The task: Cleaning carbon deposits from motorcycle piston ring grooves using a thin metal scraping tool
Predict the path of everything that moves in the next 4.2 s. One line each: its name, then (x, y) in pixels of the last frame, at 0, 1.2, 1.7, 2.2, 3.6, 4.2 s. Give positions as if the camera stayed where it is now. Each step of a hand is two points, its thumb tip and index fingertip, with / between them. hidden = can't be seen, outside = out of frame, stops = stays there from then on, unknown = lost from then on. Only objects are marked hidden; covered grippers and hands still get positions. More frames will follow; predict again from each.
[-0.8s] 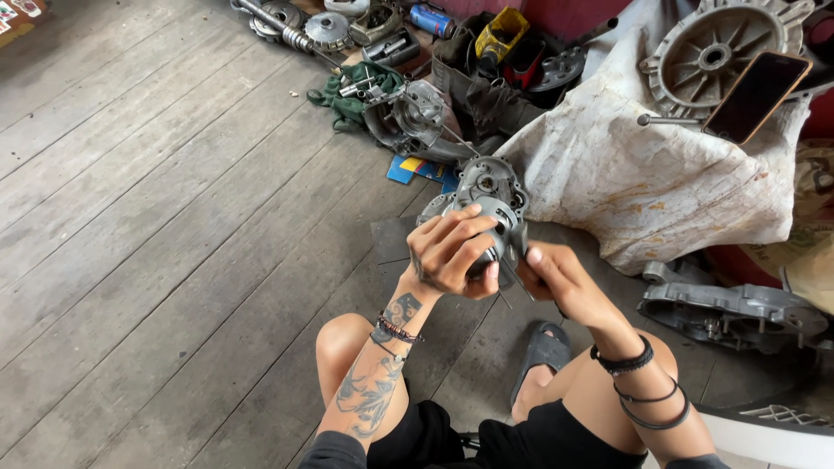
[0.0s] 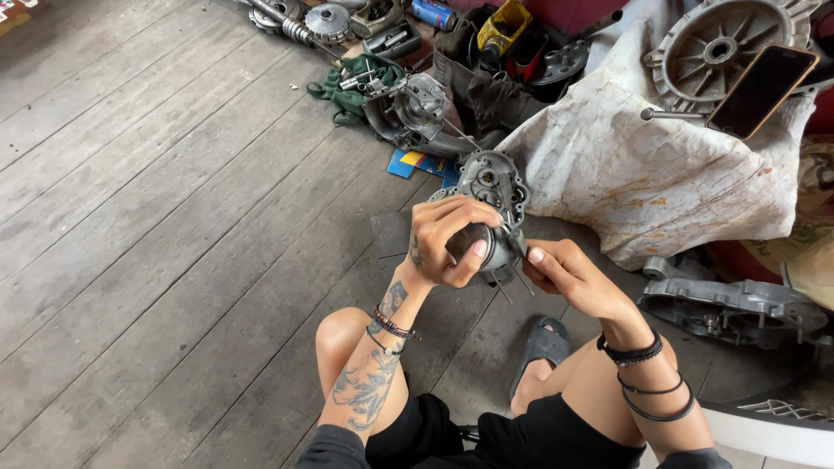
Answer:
silver motorcycle piston: (485, 246) (484, 253) (487, 247) (480, 207) stops
thin dark scraping tool: (519, 245) (516, 265) (518, 264) (506, 241) (531, 218) (522, 224)
left hand: (487, 241)/(499, 229) (480, 251)/(497, 233) (476, 244)/(494, 226) (453, 180)/(450, 188) (493, 196)/(489, 169) (487, 196)/(485, 173)
right hand: (527, 247)/(548, 285) (523, 268)/(553, 298) (522, 266)/(551, 297) (511, 249)/(520, 273) (545, 226)/(542, 257) (530, 234)/(536, 263)

